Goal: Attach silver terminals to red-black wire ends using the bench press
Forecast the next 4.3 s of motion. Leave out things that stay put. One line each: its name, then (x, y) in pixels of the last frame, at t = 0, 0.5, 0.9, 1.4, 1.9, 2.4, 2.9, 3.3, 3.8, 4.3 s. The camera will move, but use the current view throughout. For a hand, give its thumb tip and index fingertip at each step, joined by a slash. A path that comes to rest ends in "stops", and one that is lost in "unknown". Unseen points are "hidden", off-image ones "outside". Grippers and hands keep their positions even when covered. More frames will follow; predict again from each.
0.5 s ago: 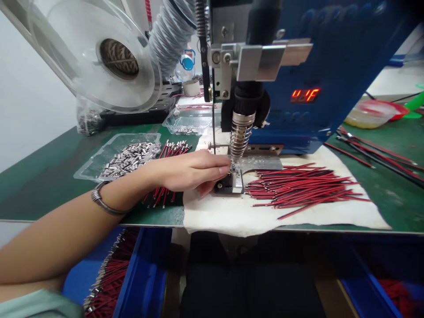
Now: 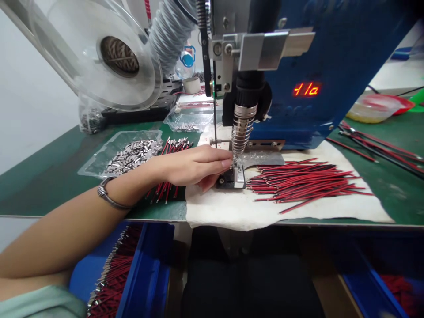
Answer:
red-black wire: hidden hidden (247, 162) (244, 162) (243, 160) (242, 160) (240, 164) stops
left hand: (237, 165)/(214, 182) (233, 161)/(216, 173) (234, 160)/(218, 172) (235, 162)/(218, 176) (234, 161)/(220, 174) (233, 159)/(217, 175) (235, 161)/(218, 175) (235, 161)/(217, 174) (236, 162)/(217, 175) (235, 162)/(219, 177)

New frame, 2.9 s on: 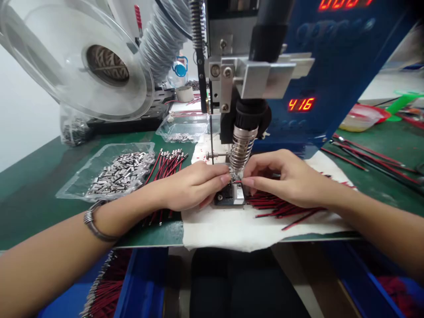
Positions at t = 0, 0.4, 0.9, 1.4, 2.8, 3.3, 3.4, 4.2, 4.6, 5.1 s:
right hand: (240, 186)/(248, 188) (239, 187)/(248, 188) (238, 187)/(249, 188) (239, 185)/(249, 187) (239, 180)/(249, 187) (241, 180)/(248, 187) (241, 180)/(248, 187) (239, 181)/(248, 186) (233, 180)/(247, 186) (235, 178)/(247, 186)

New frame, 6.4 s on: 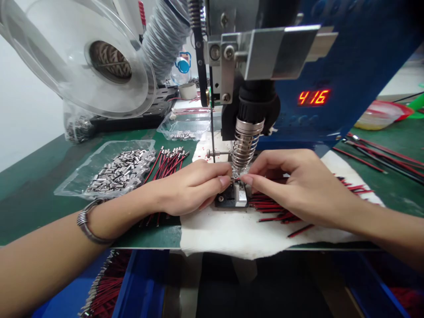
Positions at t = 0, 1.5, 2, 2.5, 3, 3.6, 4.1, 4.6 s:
left hand: (234, 179)/(217, 194) (236, 179)/(220, 195) (236, 179)/(219, 196) (237, 180)/(218, 197) (237, 181)/(214, 200) (236, 188)/(217, 203) (236, 182)/(210, 195) (217, 141)/(192, 164)
right hand: (237, 180)/(249, 188) (239, 181)/(251, 188) (239, 181)/(251, 189) (239, 181)/(250, 188) (243, 179)/(249, 188) (250, 181)/(247, 184) (254, 180)/(246, 187) (253, 180)/(246, 187)

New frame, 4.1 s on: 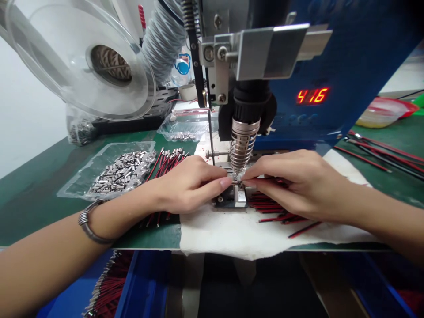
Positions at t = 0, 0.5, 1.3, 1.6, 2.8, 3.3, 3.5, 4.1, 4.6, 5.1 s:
left hand: (234, 182)/(208, 196) (215, 142)/(191, 165) (236, 183)/(237, 122) (236, 184)/(237, 123) (235, 184)/(234, 119) (238, 195)/(235, 119) (238, 195)/(234, 117) (237, 186)/(231, 119) (235, 186)/(234, 120) (234, 192)/(232, 119)

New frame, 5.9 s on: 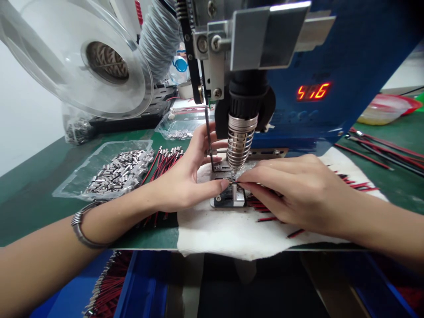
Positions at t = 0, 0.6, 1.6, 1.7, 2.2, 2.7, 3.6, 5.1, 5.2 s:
left hand: (232, 192)/(232, 116) (232, 193)/(231, 116) (232, 181)/(231, 123) (233, 181)/(230, 124) (234, 178)/(231, 127) (237, 183)/(232, 126) (234, 182)/(231, 127) (235, 185)/(234, 122) (235, 185)/(234, 123)

